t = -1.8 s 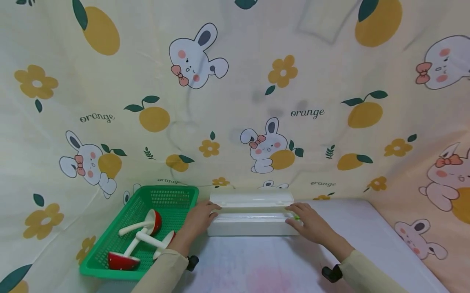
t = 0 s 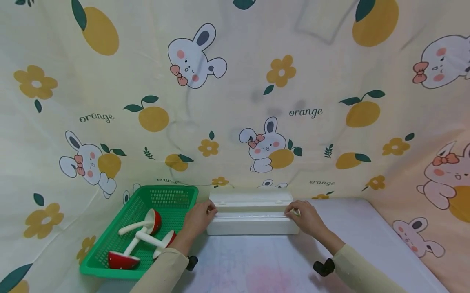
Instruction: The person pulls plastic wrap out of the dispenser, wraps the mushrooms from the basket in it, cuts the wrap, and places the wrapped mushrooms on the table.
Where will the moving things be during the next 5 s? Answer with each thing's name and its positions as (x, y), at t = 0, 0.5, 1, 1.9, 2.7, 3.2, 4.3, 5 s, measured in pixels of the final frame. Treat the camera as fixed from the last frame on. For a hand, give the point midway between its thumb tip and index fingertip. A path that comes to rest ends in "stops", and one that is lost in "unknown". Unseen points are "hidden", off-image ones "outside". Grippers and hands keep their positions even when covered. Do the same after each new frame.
clear plastic wrap: (251, 215) (251, 213) (251, 211) (251, 207) (252, 203) (252, 200) (252, 193) (252, 191)
left hand: (221, 211) (220, 208) (220, 206) (218, 198) (218, 190) (218, 184) (217, 172) (214, 166)
right hand: (290, 214) (291, 210) (291, 205) (292, 195) (294, 188) (296, 182) (298, 170) (300, 162)

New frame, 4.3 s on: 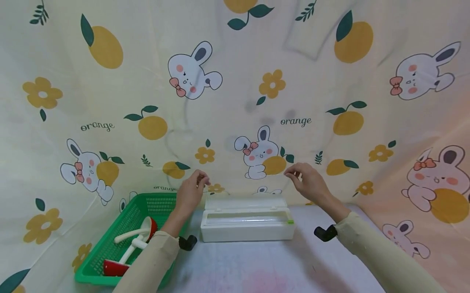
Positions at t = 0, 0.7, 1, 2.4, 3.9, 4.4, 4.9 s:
clear plastic wrap: (247, 198) (247, 195) (247, 193) (252, 240) (249, 262) stops
left hand: (213, 178) (210, 172) (210, 170) (212, 250) outside (215, 292) (195, 258)
right hand: (290, 175) (291, 167) (292, 166) (309, 259) (298, 290) (295, 287) (296, 285)

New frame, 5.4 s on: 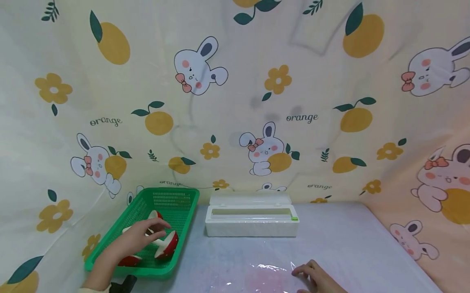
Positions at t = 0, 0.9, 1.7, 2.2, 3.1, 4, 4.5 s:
red-capped toy mushroom: (162, 244) (162, 244) (163, 245) (162, 243) (181, 216) (233, 232) (252, 243)
left hand: (173, 233) (161, 235) (160, 241) (157, 238) (173, 219) (225, 235) (244, 244)

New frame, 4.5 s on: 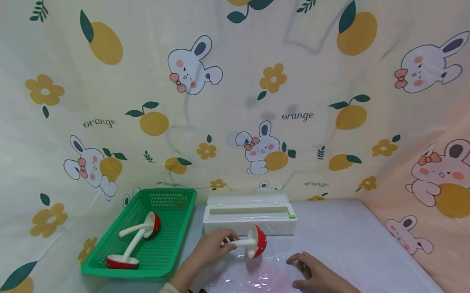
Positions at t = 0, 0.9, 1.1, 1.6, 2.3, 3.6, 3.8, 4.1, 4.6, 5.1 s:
clear plastic wrap: (250, 258) (250, 258) (250, 258) (250, 258) (252, 263) (251, 252) (251, 248) stops
red-capped toy mushroom: (250, 242) (261, 252) (261, 252) (261, 249) (261, 249) (261, 249) (261, 246) stops
left hand: (242, 244) (253, 253) (253, 253) (240, 251) (217, 285) (218, 246) (218, 241) (220, 237) (226, 233) (237, 234)
right hand: (293, 273) (293, 273) (294, 272) (300, 283) (301, 283) (298, 252) (296, 246) (292, 239) (283, 233) (276, 231)

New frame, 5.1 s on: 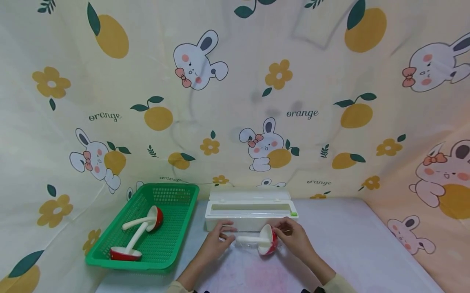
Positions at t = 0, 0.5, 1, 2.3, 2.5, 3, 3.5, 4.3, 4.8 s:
clear plastic wrap: (252, 241) (253, 240) (253, 241) (248, 226) (248, 223) (250, 219) (251, 214) (251, 201) (251, 195)
red-capped toy mushroom: (261, 240) (261, 240) (261, 239) (259, 225) (258, 222) (259, 216) (261, 211) (260, 195) (260, 188)
left hand: (239, 230) (242, 237) (246, 244) (242, 223) (242, 219) (245, 221) (246, 213) (244, 197) (244, 189)
right hand: (278, 228) (277, 229) (278, 237) (270, 226) (269, 222) (270, 216) (271, 214) (271, 196) (272, 189)

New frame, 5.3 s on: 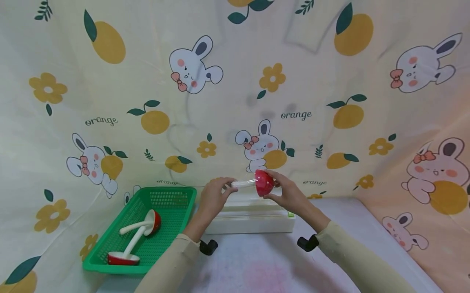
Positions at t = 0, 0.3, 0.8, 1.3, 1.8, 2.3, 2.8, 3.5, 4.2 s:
clear plastic wrap: (248, 193) (248, 191) (248, 188) (250, 189) (250, 203) (250, 214) (251, 218) (248, 217) (247, 215)
red-capped toy mushroom: (257, 183) (258, 180) (259, 176) (260, 180) (261, 200) (259, 212) (260, 216) (258, 213) (257, 211)
left hand: (241, 185) (242, 182) (242, 178) (243, 181) (244, 196) (242, 209) (243, 212) (241, 209) (236, 207)
right hand: (269, 185) (269, 181) (270, 177) (271, 181) (272, 200) (273, 211) stops

